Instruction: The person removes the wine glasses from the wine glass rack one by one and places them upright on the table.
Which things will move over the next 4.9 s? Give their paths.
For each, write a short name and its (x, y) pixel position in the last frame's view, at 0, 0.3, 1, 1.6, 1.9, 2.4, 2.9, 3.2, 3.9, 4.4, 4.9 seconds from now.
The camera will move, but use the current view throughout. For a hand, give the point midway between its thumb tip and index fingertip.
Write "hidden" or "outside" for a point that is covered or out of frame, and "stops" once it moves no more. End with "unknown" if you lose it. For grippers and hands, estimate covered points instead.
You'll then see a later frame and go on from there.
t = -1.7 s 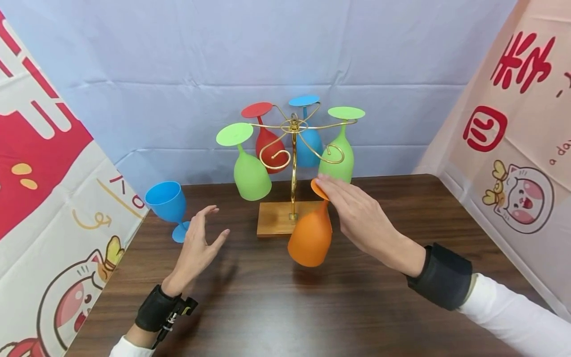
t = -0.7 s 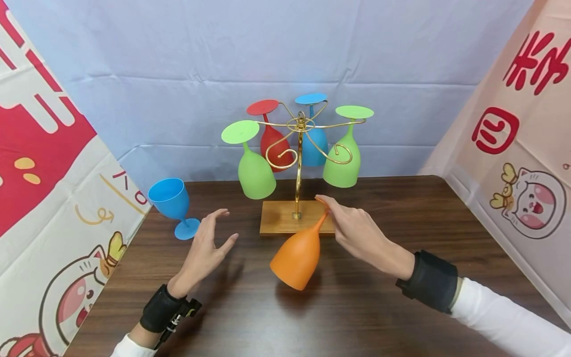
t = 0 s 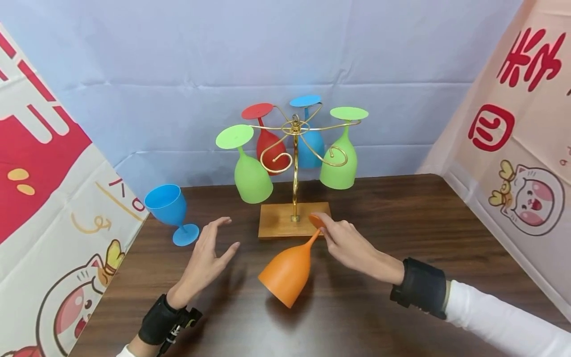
orange plastic wine glass: (291, 267) (284, 268) (277, 265) (275, 268) (273, 267) (267, 261) (264, 259) (262, 257) (221, 226) (190, 227) (175, 232)
left hand: (242, 232) (246, 235) (265, 253) (272, 266) (269, 264) (265, 261) (262, 256) (260, 254) (221, 225) (192, 221) (176, 225)
right hand: (323, 223) (319, 227) (315, 226) (313, 232) (308, 241) (302, 251) (297, 262) (297, 262) (303, 258) (303, 254) (306, 250)

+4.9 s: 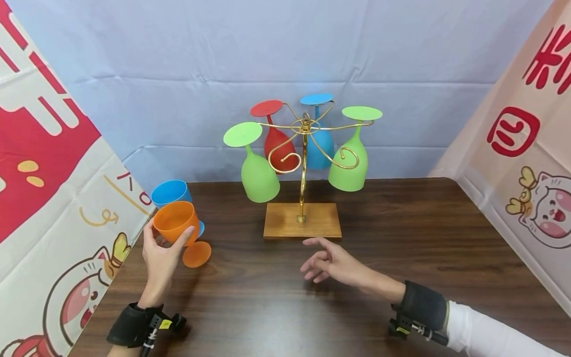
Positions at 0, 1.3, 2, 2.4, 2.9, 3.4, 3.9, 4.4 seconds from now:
left hand: (182, 222) (189, 208) (256, 239) (267, 257) stops
right hand: (312, 252) (349, 211) (397, 152) (395, 103) (365, 103) (360, 116) (361, 124) (367, 126)

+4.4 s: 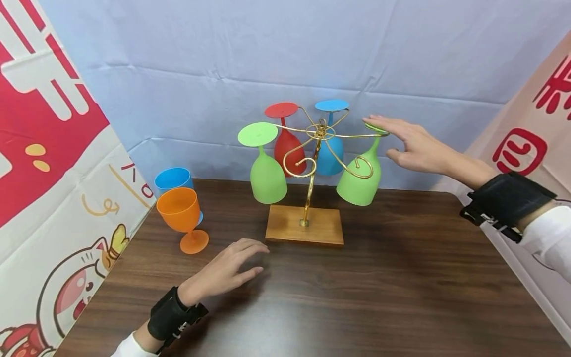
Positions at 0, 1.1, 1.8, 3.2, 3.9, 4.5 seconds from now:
right hand: (382, 135) (383, 132) (365, 125) stops

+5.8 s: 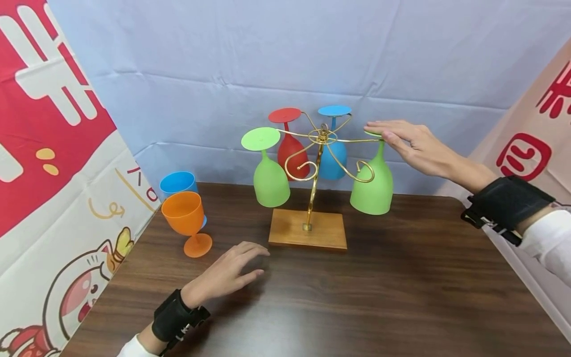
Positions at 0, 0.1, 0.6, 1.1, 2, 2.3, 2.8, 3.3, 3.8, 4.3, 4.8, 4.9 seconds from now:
green plastic wine glass: (373, 179) (374, 180) (365, 178) (360, 175) (366, 174) (369, 175) (374, 180) (378, 185) (387, 192) (393, 214) (380, 230) (376, 233)
right hand: (379, 132) (378, 133) (364, 133) (358, 128) (367, 126) (373, 127) (385, 132) (391, 140) (400, 148) (406, 168) (402, 183) (401, 187)

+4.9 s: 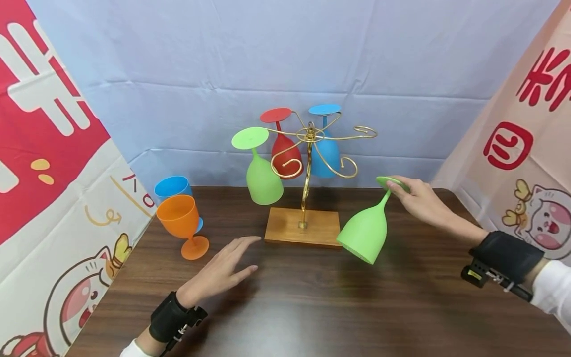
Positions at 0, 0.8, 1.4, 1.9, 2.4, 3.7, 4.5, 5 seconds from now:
green plastic wine glass: (368, 226) (355, 238) (340, 253) (333, 257) (327, 264) (309, 275) (298, 274) (265, 244)
left hand: (266, 253) (265, 249) (266, 247) (265, 245) (275, 251) (294, 270) (294, 269) (265, 237)
right hand: (389, 180) (380, 201) (366, 225) (359, 234) (355, 248) (340, 271) (329, 279) (328, 274)

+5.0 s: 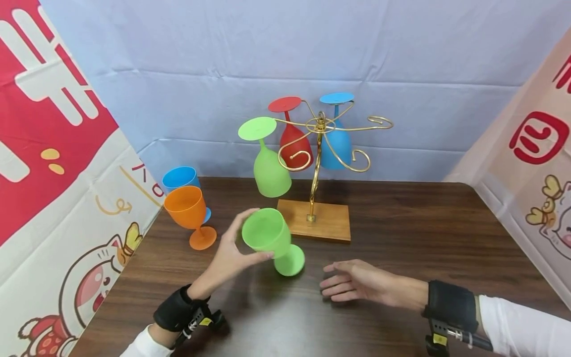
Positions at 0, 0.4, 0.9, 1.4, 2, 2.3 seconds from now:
green plastic wine glass: (271, 239) (232, 221) (204, 236) (147, 237) (154, 221) (160, 216)
left hand: (272, 231) (234, 212) (207, 225) (149, 225) (147, 209) (153, 205)
right hand: (336, 270) (342, 272) (342, 270) (346, 264) (353, 262) (353, 256)

